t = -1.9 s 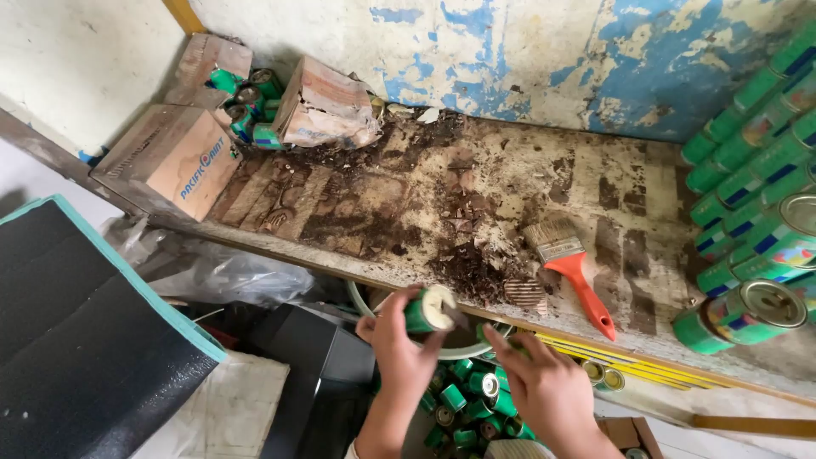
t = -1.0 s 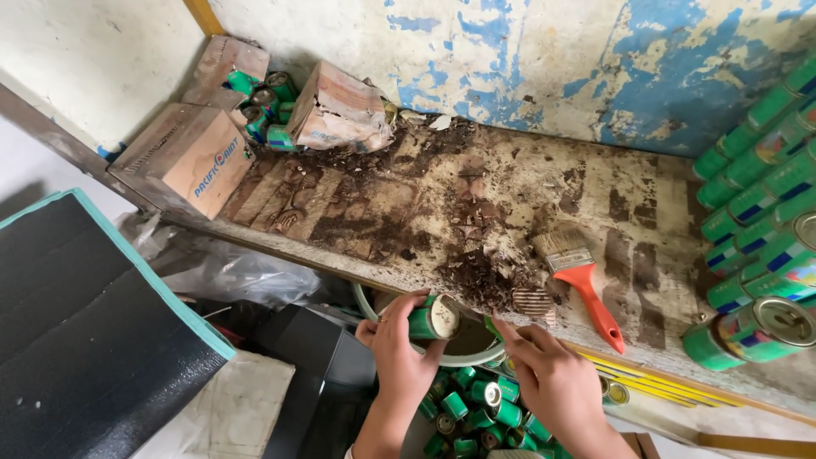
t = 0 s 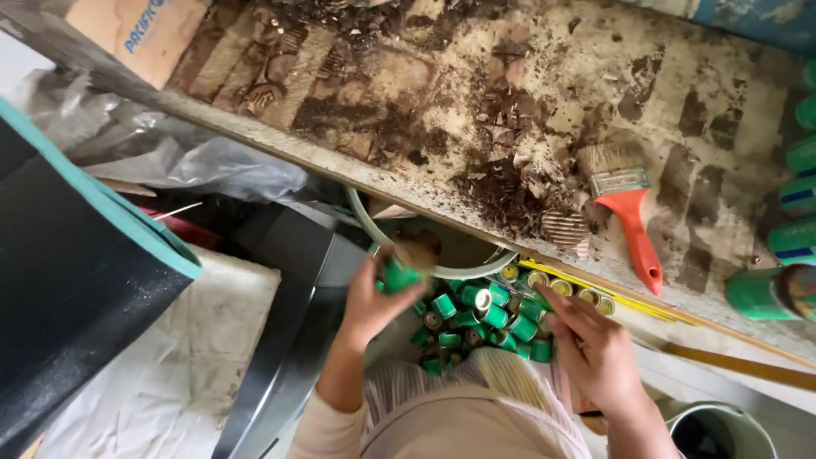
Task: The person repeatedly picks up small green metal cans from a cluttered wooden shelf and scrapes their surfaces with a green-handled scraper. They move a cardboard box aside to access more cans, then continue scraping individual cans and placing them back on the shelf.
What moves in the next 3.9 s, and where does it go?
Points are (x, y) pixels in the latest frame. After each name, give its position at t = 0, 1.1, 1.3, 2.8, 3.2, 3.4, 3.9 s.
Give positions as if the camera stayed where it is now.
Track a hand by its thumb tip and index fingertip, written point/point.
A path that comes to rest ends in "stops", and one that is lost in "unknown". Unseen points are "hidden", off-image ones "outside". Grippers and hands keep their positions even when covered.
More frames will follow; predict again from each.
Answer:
green-handled scraper knife: hidden (518, 168) (502, 149) (530, 182) stops
crumpled torn cardboard box: outside outside outside outside (465, 52) (340, 167) (378, 241)
gray-green bucket: (431, 238) (431, 238) (431, 238) (431, 238) (432, 239) (443, 243) (472, 243)
left hand: (422, 286)/(402, 248) (350, 156)/(359, 160) (332, 95)/(334, 86) (347, 97)/(347, 90) (370, 221)/(332, 220) (412, 245)/(365, 245) (401, 288)/(386, 281)
right hand: (554, 319)/(541, 285) (526, 201)/(528, 153) (493, 194)/(503, 142) outside (572, 35)/(572, 57) (425, 162)/(400, 184) (430, 243)/(422, 243)

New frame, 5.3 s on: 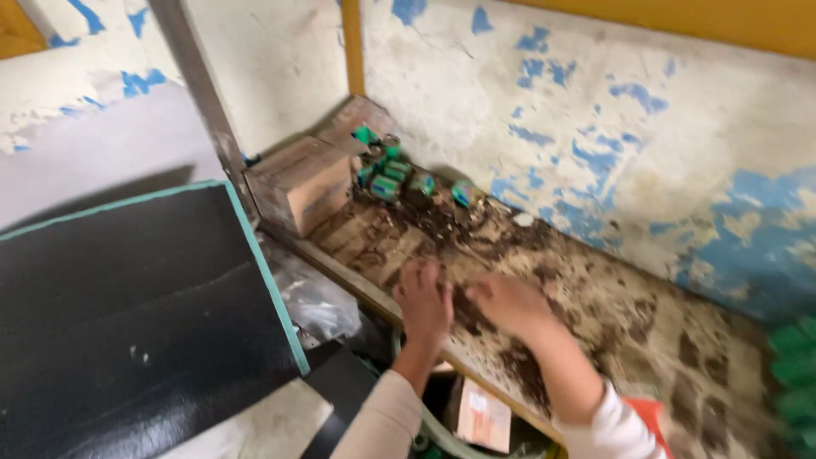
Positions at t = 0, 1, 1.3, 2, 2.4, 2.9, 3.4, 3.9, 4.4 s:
small green can: (422, 185) hidden hidden hidden hidden hidden (463, 222) (470, 235) (506, 282)
small green can: (385, 189) (382, 186) (383, 193) (408, 212) (409, 210) (420, 218) (450, 256) stops
small green can: (396, 171) hidden hidden (400, 184) (398, 185) (409, 203) (426, 222) stops
left hand: (449, 283)/(437, 272) (421, 273)/(424, 271) (430, 274)/(428, 272) (447, 286)/(427, 271) (448, 286)/(427, 269) (443, 284)/(429, 267) (446, 282)/(432, 265) (449, 283)/(428, 263) (451, 290)/(426, 262)
right hand: (472, 291)/(467, 283) (369, 196)/(377, 171) (379, 205)/(384, 173) (388, 201)/(413, 187) (388, 209)/(391, 167) (414, 223)/(397, 189) (483, 225)/(478, 216) (470, 249)/(463, 216) (520, 295)/(489, 261)

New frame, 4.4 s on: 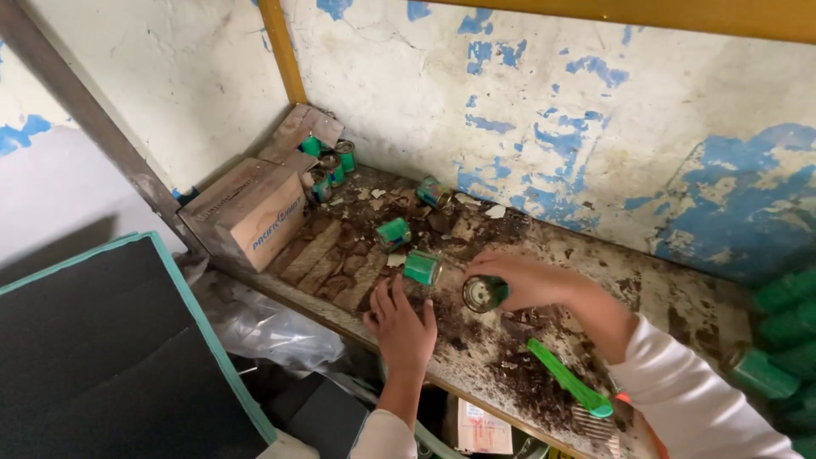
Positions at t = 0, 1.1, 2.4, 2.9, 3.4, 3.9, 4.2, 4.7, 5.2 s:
small green can: (485, 292) (603, 328) outside hidden hidden hidden hidden hidden hidden
small green can: (422, 268) (422, 268) (422, 268) (422, 268) (415, 261) (414, 299) stops
small green can: (394, 233) (394, 233) (394, 233) (394, 233) (394, 233) (394, 233) (394, 233) (394, 236) (424, 219)
right hand: (500, 307)/(463, 273) (650, 311)/(563, 314) outside outside (413, 279)/(408, 242) (420, 318)/(396, 282) (425, 325)/(399, 284) (392, 255)/(389, 226) (405, 219)/(417, 197)

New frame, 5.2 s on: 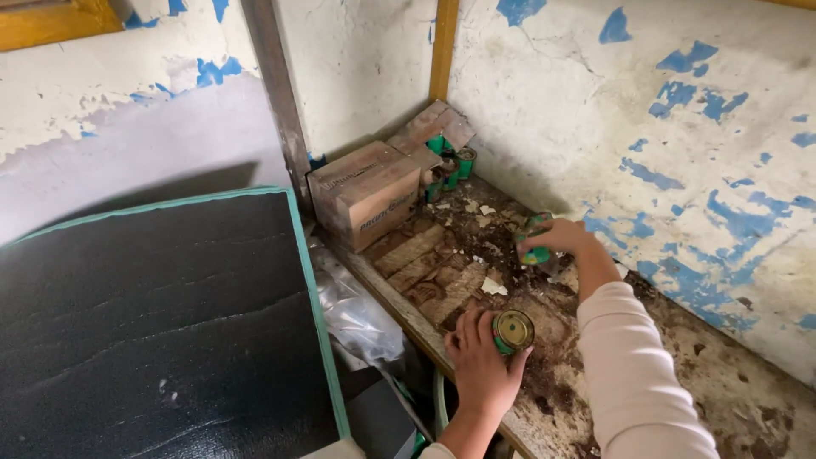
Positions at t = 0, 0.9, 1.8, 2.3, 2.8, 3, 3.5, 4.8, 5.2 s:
green-handled scraper knife: outside outside outside outside outside outside outside (627, 457) outside
small green can: (513, 333) (523, 346) outside outside outside (531, 458) (566, 437) stops
small green can: (534, 252) outside outside outside outside outside outside outside outside
small green can: (541, 227) (705, 443) outside outside outside outside outside stops
left hand: (531, 347)/(492, 315) (550, 371)/(507, 328) outside/(582, 447) outside outside outside/(525, 442) outside/(556, 409) outside outside
right hand: (519, 247)/(533, 227) outside outside outside outside outside outside outside outside

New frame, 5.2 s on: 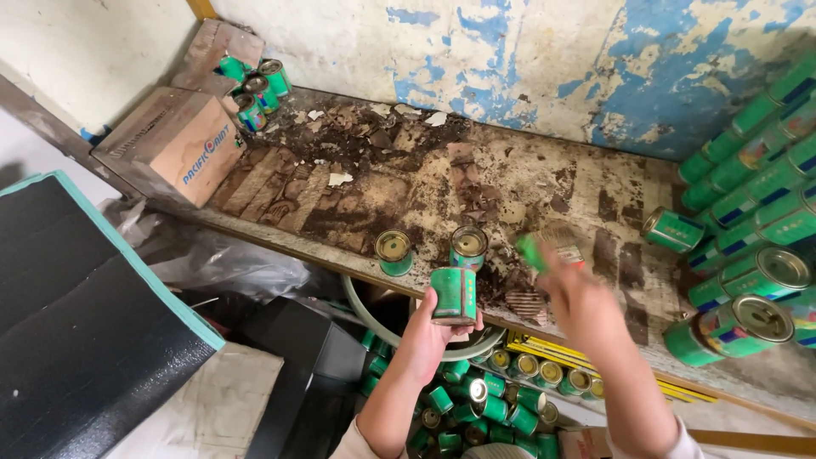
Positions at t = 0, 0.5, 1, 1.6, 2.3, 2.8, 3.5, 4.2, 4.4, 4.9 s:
green-handled scraper knife: (532, 252) (520, 310) (514, 318) (521, 316) (530, 304) (545, 272) (575, 295) stops
small green can: (394, 252) (394, 252) (394, 252) (394, 252) (394, 252) (394, 252) (387, 256) (380, 342) (369, 389) hidden
small green can: (454, 296) (466, 303) (457, 290) (463, 299) (468, 304) (421, 299) (418, 278) (399, 380) (384, 417) hidden
small green can: (468, 247) (468, 247) (468, 247) (468, 247) (468, 247) (468, 247) (485, 268) (450, 346) (453, 392) hidden
left hand: (432, 285)/(472, 288) (445, 289)/(480, 288) (476, 308)/(439, 271) (473, 315)/(451, 278) (480, 326)/(456, 287) (440, 312)/(413, 282) (436, 303)/(407, 262) (407, 416)/(399, 357) (390, 435)/(385, 403) (411, 390)/(398, 389)
right hand: (557, 281)/(540, 242) (567, 308)/(523, 305) (546, 336)/(524, 308) (568, 324)/(532, 309) (572, 325)/(547, 295) (546, 281)/(556, 245) (489, 281)/(506, 251) (453, 359)/(443, 351) (451, 410)/(437, 378) (449, 385)/(452, 384)

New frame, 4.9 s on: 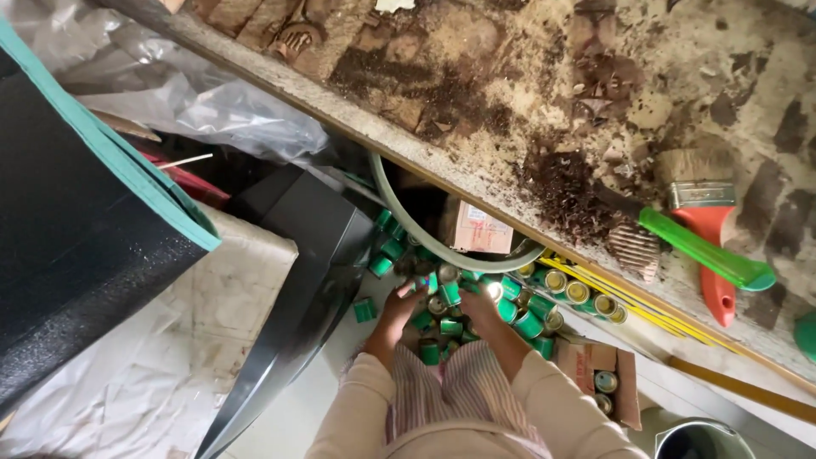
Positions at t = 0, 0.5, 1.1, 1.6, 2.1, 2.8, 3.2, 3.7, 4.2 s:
left hand: (430, 288)/(414, 281) (391, 227)/(389, 204) (378, 55)/(352, 18) (373, 60)/(364, 44) (401, 85)/(372, 47) (383, 47)/(357, 36) (384, 57)/(359, 35) (389, 60)/(360, 40) (391, 60)/(362, 41)
right hand: (470, 288)/(471, 287) (474, 315)/(445, 308) outside outside outside outside outside outside outside

